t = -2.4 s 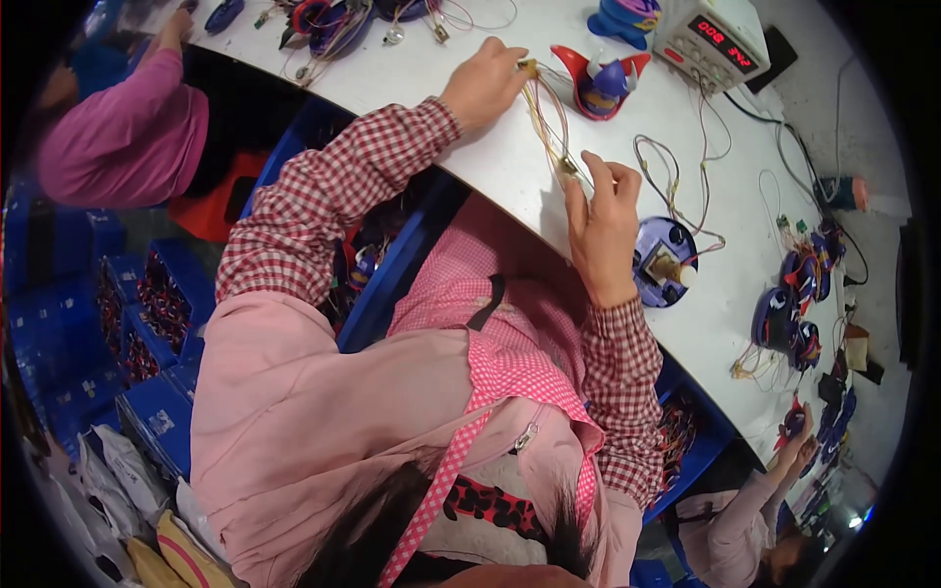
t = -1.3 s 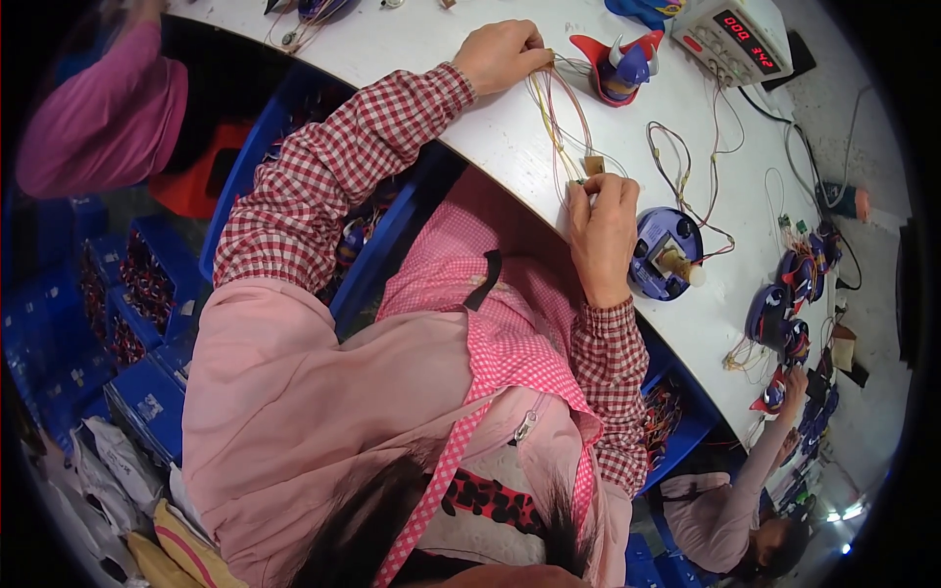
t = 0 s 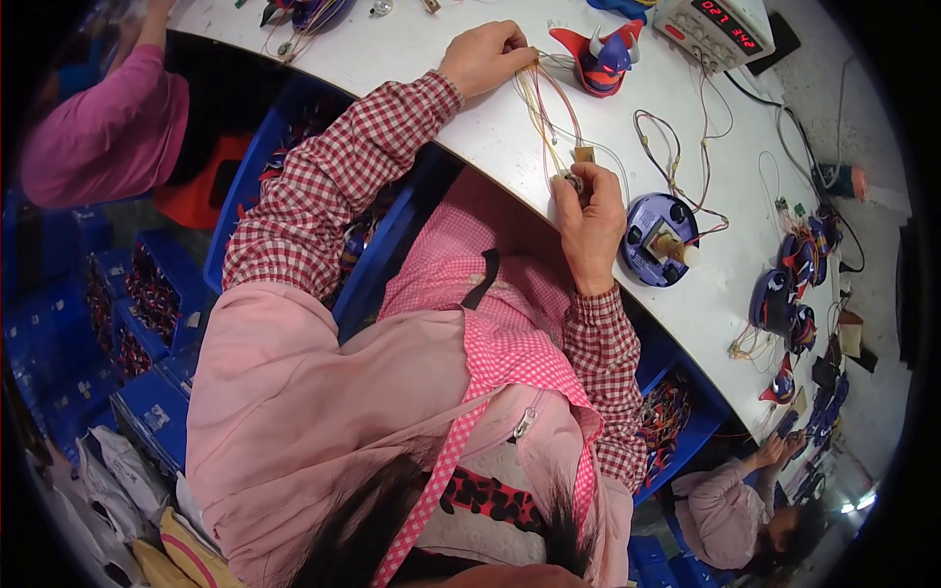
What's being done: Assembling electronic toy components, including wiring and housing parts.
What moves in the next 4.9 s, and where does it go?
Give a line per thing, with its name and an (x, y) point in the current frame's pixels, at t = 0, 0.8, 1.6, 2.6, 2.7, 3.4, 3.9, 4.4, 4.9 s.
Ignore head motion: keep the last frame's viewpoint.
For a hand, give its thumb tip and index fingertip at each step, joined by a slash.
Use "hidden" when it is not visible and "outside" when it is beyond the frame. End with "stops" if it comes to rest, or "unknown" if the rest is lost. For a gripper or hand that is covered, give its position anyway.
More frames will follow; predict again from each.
purple horned toy figure with red cape: (601, 60) (601, 60) (601, 60) (601, 60) (601, 60) (601, 60) (601, 60) (601, 60) (621, 59)
wire harness with small circuit boards: (551, 118) (552, 119) (542, 107) (557, 99) (548, 112) (548, 112) (548, 112) (525, 86) (539, 106)
wired test probe with cream handle: (670, 247) (670, 247) (670, 247) (670, 247) (670, 247) (704, 264) (726, 250) stops
left hand: (533, 56)/(517, 47) (534, 57)/(517, 46) (571, 146)/(569, 168) (585, 143)/(571, 161) (611, 225)/(603, 179) (643, 279)/(675, 199) (529, 88)/(506, 47) (572, 87)/(589, 31) (604, 111)/(647, 51)
right hand: (562, 181)/(579, 170) (573, 182)/(589, 173) (583, 156)/(593, 151) (588, 200)/(606, 187) (629, 276)/(661, 267) (709, 259)/(712, 258) (740, 239)/(748, 231) (546, 129)/(546, 98) (535, 93)/(531, 67)

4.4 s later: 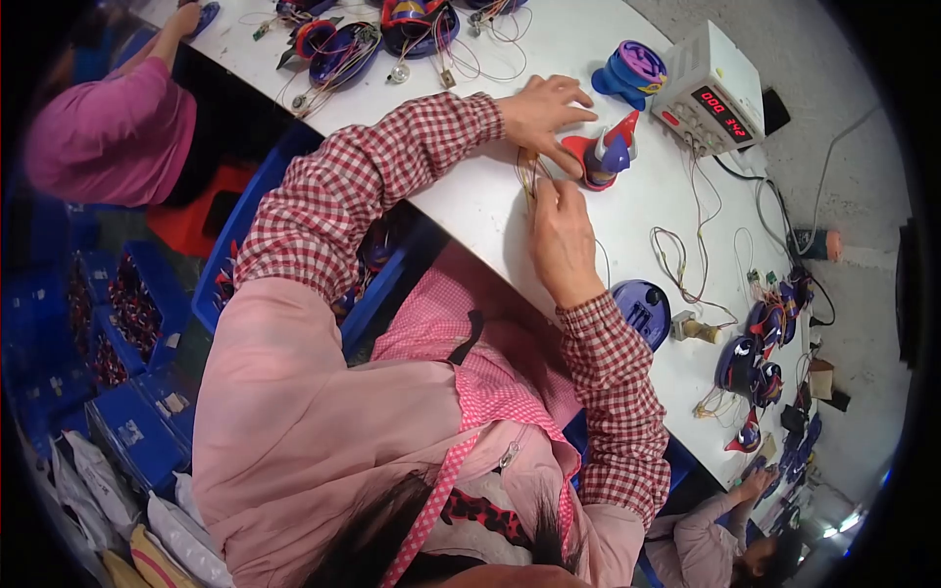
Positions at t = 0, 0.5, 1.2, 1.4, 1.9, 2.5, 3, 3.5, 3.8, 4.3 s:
purple horned toy figure with red cape: (604, 154) (621, 155) (629, 154) (663, 216) (652, 323) (359, 285) hidden hidden hidden hidden
round purple toy base: (640, 313) (640, 313) (640, 313) (640, 313) (623, 332) (419, 313) hidden hidden hidden hidden
wire harness with small circuit boards: (529, 172) (541, 196) (560, 238) (630, 280) hidden hidden hidden hidden hidden hidden
wire harness with small circuit boards: hidden hidden hidden hidden hidden hidden hidden (709, 407) (709, 407) (693, 387)
left hand: (570, 169)/(592, 112) (598, 197)/(644, 137) (624, 170)/(635, 138) (645, 196)/(662, 189) (617, 331)/(653, 293) (406, 306)/(411, 261) (262, 275)/(259, 265) (230, 259)/(223, 258) (555, 349)/(570, 322) (728, 391)/(735, 340)
right hand: (543, 212)/(546, 182) (536, 174)/(535, 147) (578, 210)/(585, 199) (666, 278)/(675, 280) (652, 313)/(655, 316) (501, 350)/(507, 311) (451, 347)/(462, 326) (644, 368)/(654, 351) (742, 423)/(742, 414) (745, 341)/(743, 340)

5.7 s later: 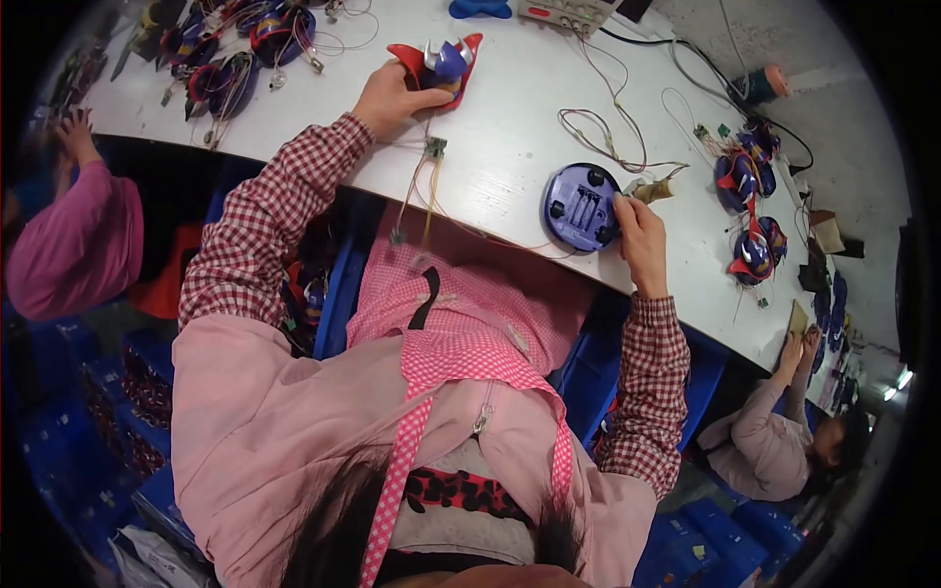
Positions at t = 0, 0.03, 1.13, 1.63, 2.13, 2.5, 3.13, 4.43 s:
wired test probe with cream handle: (648, 191) (648, 191) (609, 212) (597, 214) (603, 214) (594, 212) stops
left hand: (443, 104)/(435, 79) (439, 102)/(427, 77) (567, 183)/(566, 167) (565, 184)/(564, 171) (555, 188)/(553, 160) (432, 151)/(430, 132) (403, 189)/(402, 158) (427, 250)/(431, 254)
right hand: (615, 206)/(614, 210) (618, 209)/(619, 213) (595, 210)/(612, 199) (584, 215)/(600, 203) (591, 215)/(605, 206) (505, 296)/(513, 275) (412, 242)/(412, 236) (446, 265)/(444, 242)

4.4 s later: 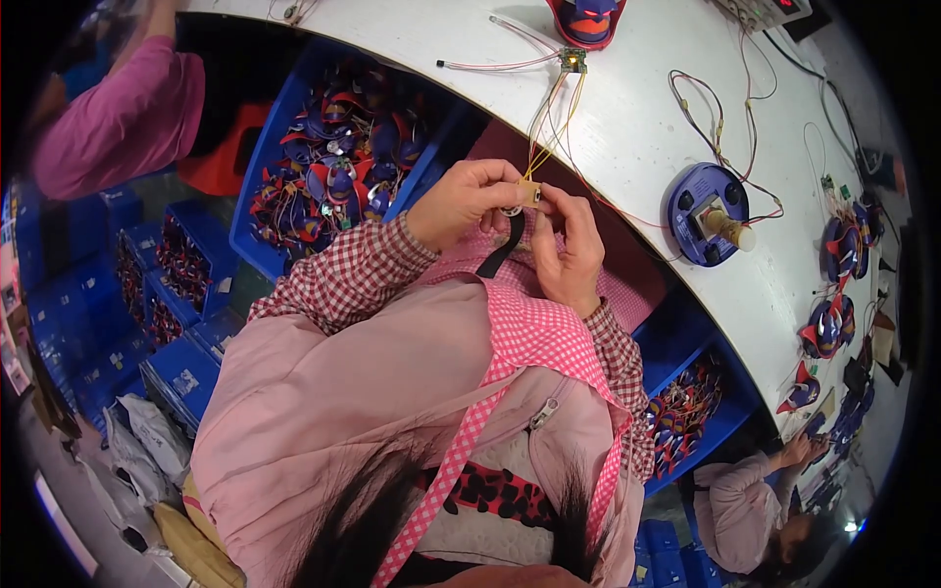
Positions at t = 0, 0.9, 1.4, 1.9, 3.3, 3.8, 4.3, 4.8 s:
left hand: (526, 191)/(528, 196) (536, 207)/(539, 209) (540, 206)/(541, 208) (540, 208)/(539, 209) (543, 198)/(546, 206) (534, 199)/(542, 209) (577, 235)/(596, 159) (681, 261)/(719, 171)
right hand: (541, 214)/(547, 188) (558, 70)/(574, 71) (560, 61)/(570, 75) (566, 64)/(571, 80) (588, 197)/(592, 179) (552, 218)/(557, 206) (701, 266)/(734, 263) (705, 217)/(720, 218)

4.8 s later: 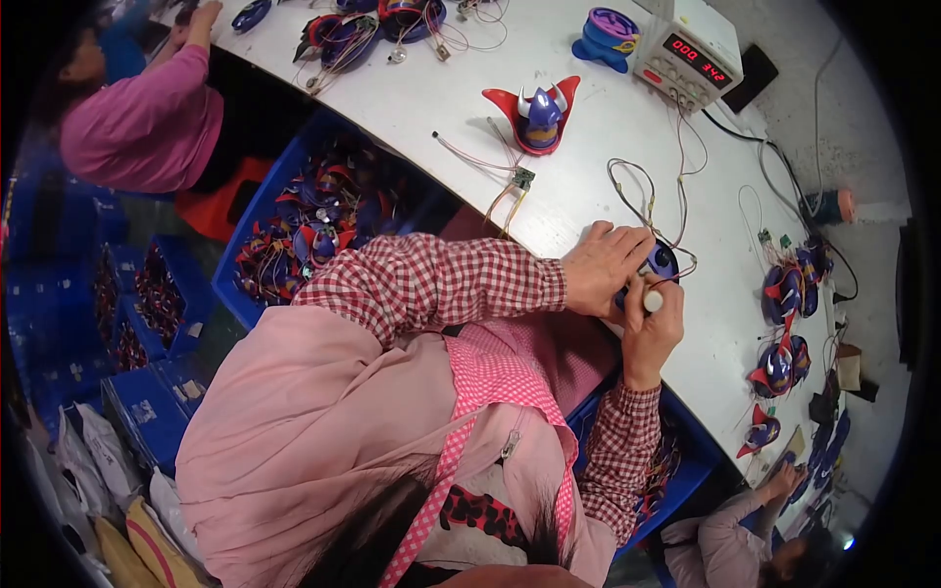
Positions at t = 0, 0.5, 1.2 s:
wired test probe with cream handle: (650, 293) (713, 301) (707, 294)
purple horned toy figure with red cape: (538, 118) (538, 118) (559, 118)
left hand: (622, 322)/(652, 239) (535, 225)/(522, 183) (569, 159)/(560, 135)
right hand: (638, 278)/(652, 277) (723, 288)/(719, 293) (525, 190)/(537, 187)

